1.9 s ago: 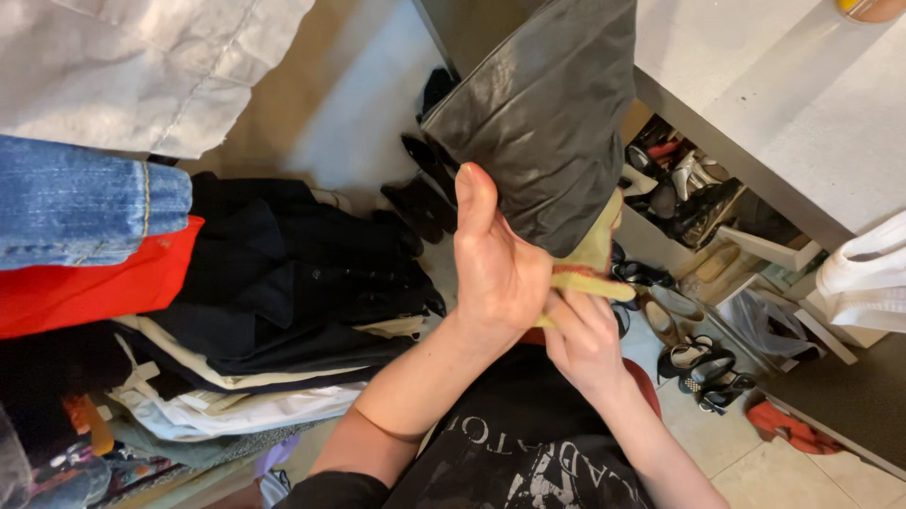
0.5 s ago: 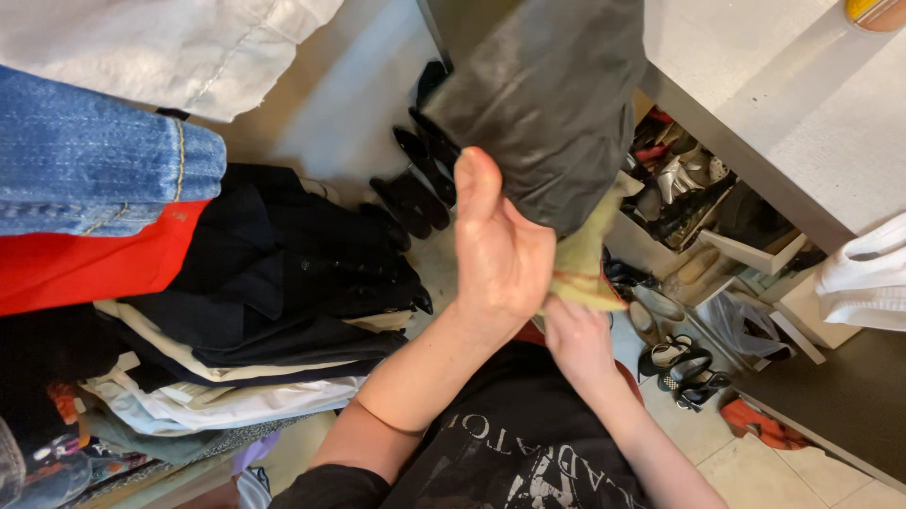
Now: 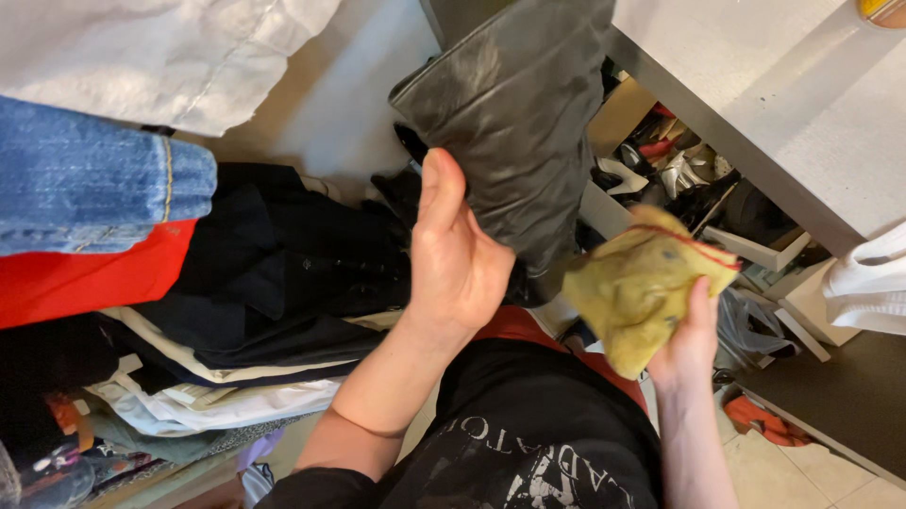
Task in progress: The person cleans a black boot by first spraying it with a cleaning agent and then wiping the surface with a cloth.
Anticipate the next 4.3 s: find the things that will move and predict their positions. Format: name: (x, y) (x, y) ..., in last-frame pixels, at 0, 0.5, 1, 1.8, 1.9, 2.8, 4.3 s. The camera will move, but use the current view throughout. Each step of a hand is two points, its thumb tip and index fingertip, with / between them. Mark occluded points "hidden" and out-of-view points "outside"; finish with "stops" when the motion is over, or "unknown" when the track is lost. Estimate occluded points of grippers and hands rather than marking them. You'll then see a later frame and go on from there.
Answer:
black leather boot: (524, 170) (568, 175) (550, 201) (508, 240) (515, 241) (534, 225) (555, 238)
yellow cloth with red trim: (644, 287) (619, 256) (581, 312) (574, 313) (575, 313) (591, 310) (590, 325)
left hand: (439, 159)/(463, 148) (470, 164)/(489, 137) (420, 179)/(447, 145) (386, 227)/(417, 209) (414, 252)/(442, 221) (509, 281)/(513, 278) (516, 276)/(510, 246)
right hand: (701, 278)/(698, 255) (627, 281)/(629, 253) (612, 248)/(591, 238) (604, 266)/(586, 257) (603, 267)/(584, 257) (617, 266)/(598, 254) (606, 261)/(594, 254)

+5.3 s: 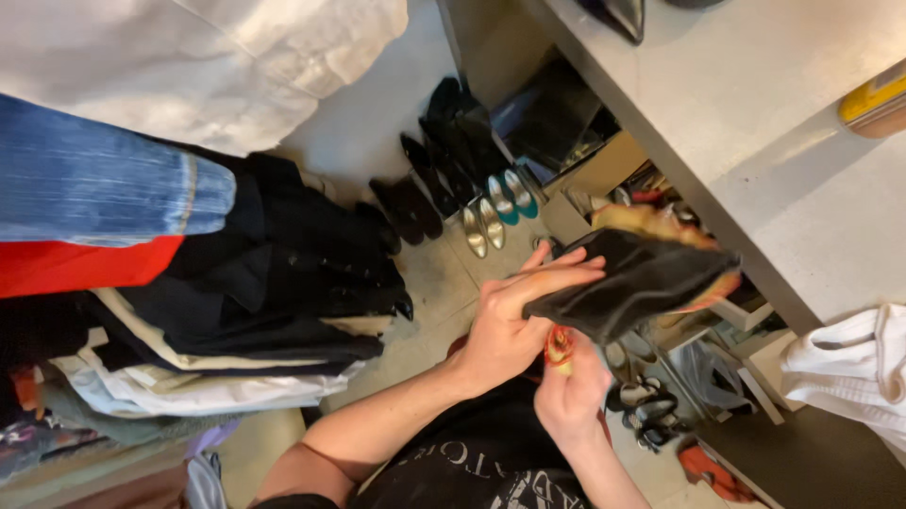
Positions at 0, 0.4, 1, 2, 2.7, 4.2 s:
black leather boot: (623, 290) (617, 280) (590, 430) (575, 356) (545, 326) (523, 296)
yellow cloth with red trim: (562, 351) (553, 416) (565, 322) (659, 322) (645, 308) (636, 317)
left hand: (571, 302)/(597, 278) (591, 327)/(621, 327) (592, 410)/(624, 409) (554, 364)/(556, 372) (523, 371)/(539, 347) (462, 288)/(473, 303)
right hand: (564, 343)/(563, 341) (667, 365)/(643, 336) (640, 356)/(610, 358) (709, 335)/(679, 312) (689, 360)/(678, 326) (634, 354)/(612, 378)

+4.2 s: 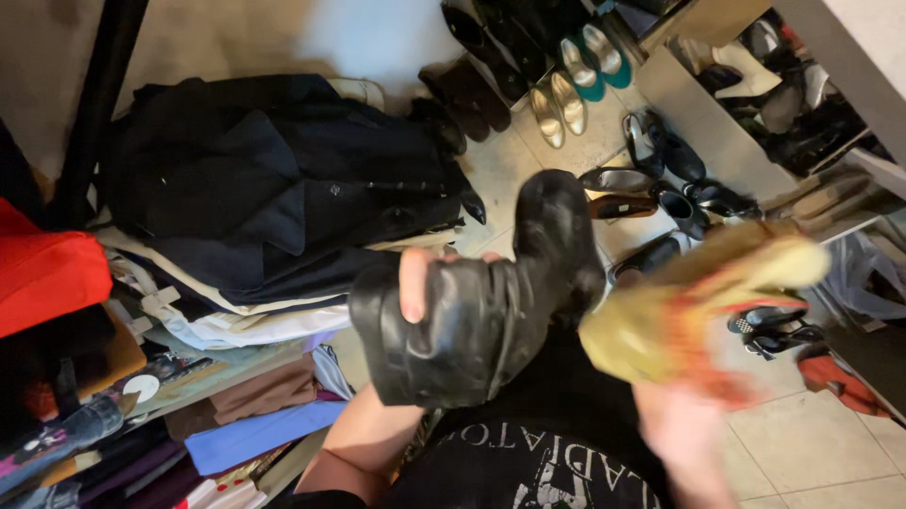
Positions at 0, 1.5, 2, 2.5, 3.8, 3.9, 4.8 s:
black leather boot: (488, 311) (499, 336) (471, 307) (464, 336) (392, 212) (424, 220) (458, 255)
yellow cloth with red trim: (694, 304) (665, 210) (602, 253) (654, 191) (584, 313) (608, 319) (722, 351)
left hand: (391, 315)/(417, 325) (426, 256)/(448, 322) (403, 236)/(433, 309) (442, 301)/(473, 343) (496, 389)/(441, 380) (390, 160)/(403, 161) (327, 33)/(391, 123)
right hand: (672, 373)/(649, 379) (597, 314)/(585, 266) (610, 312)/(606, 336) (593, 296)/(571, 273) (567, 381)/(553, 343) (570, 411)/(578, 328) (774, 433)/(739, 300)

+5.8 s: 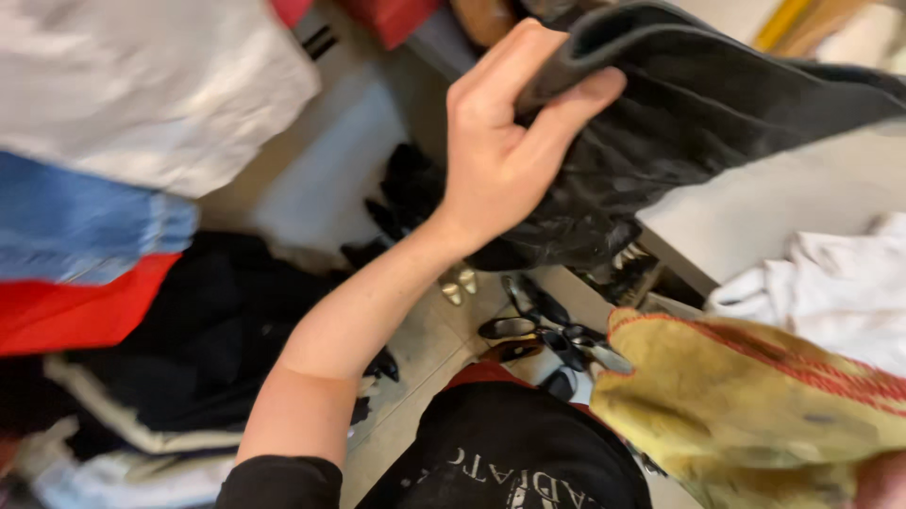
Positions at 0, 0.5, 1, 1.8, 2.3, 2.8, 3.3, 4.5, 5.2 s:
black leather boot: (651, 134) outside (857, 106) (779, 103) (769, 121) (805, 130) (827, 93) (801, 93) (817, 87)
yellow cloth with red trim: (736, 403) hidden hidden (719, 244) (702, 272) (779, 274) (819, 230) (791, 257) (780, 255)
left hand: (611, 83)/(590, 91) outside (784, 115)/(754, 61) (700, 117)/(661, 127) (691, 119)/(677, 138) (726, 129)/(730, 130) (774, 42)/(755, 84) (757, 22)/(722, 75) (779, 23)/(719, 65)

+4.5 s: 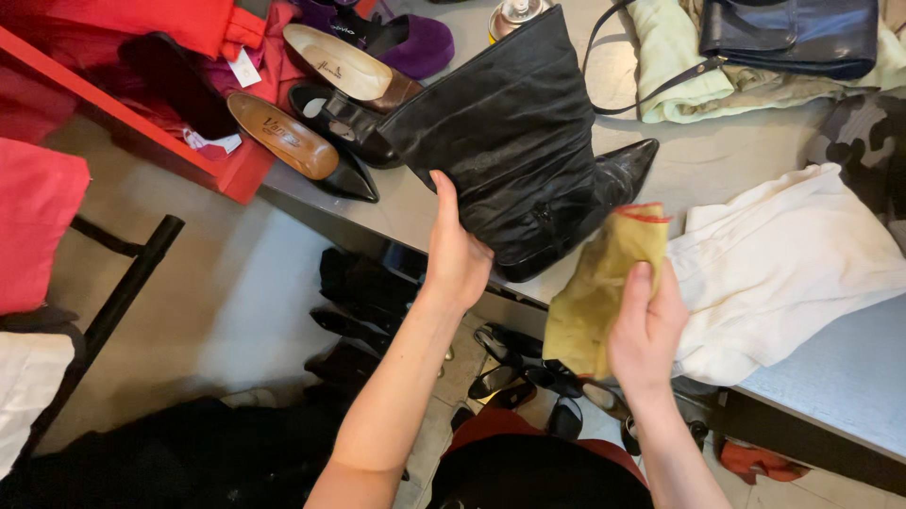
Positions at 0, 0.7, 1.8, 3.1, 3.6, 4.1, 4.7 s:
black leather boot: (524, 177) (520, 177) (508, 170) (514, 180) (478, 275) (426, 306) (431, 318)
yellow cloth with red trim: (606, 290) (595, 292) (666, 303) (701, 384) (591, 377) (637, 326) (542, 401)
left hand: (437, 157)/(479, 169) (435, 165)/(462, 169) (485, 242)/(482, 213) (535, 248)/(508, 266) (480, 324)/(464, 306) (409, 349)/(399, 319) (380, 339)/(373, 304)
right hand: (641, 276)/(625, 247) (593, 279)/(586, 252) (762, 302)/(725, 258) (801, 419)/(762, 339) (564, 418)/(561, 386) (568, 381)/(552, 365) (495, 435)/(484, 412)

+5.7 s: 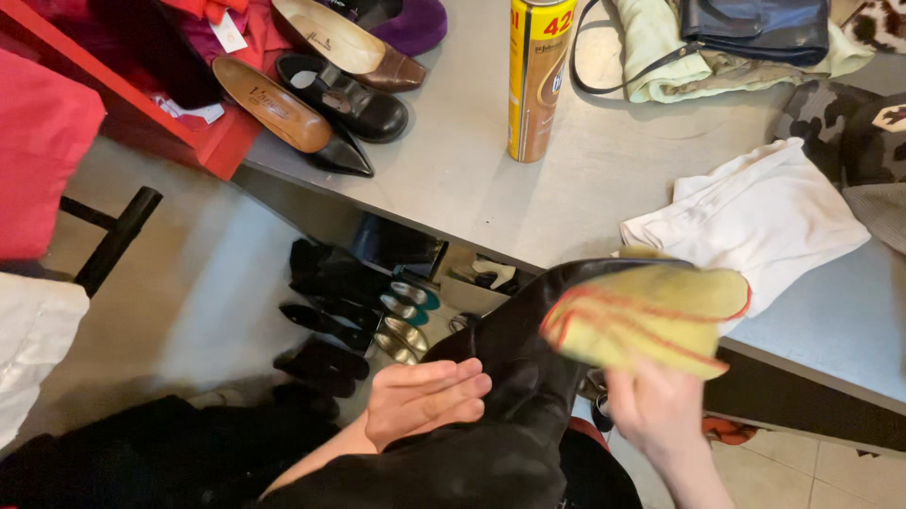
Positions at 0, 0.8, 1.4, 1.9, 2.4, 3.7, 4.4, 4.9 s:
black leather boot: (517, 396) (508, 394) (521, 432) (506, 429) (500, 439) (511, 390) (500, 402) (468, 405)
yellow cloth with red trim: (644, 318) (651, 330) (609, 363) (598, 321) (589, 343) (716, 386) (637, 319) (653, 326)
left hand: (483, 401)/(480, 384) (462, 405)/(477, 387) (487, 412)/(496, 405) (504, 380)/(508, 386) (496, 392)/(508, 387) (482, 366)/(481, 363) (439, 398)/(477, 379) (407, 375)/(430, 356)
right hand: (619, 364)/(610, 331) (613, 388)/(625, 361) (591, 419)/(569, 383) (568, 377)/(546, 342) (553, 397)/(528, 362) (770, 434)/(766, 375) (609, 366)/(610, 319) (650, 343)/(644, 309)

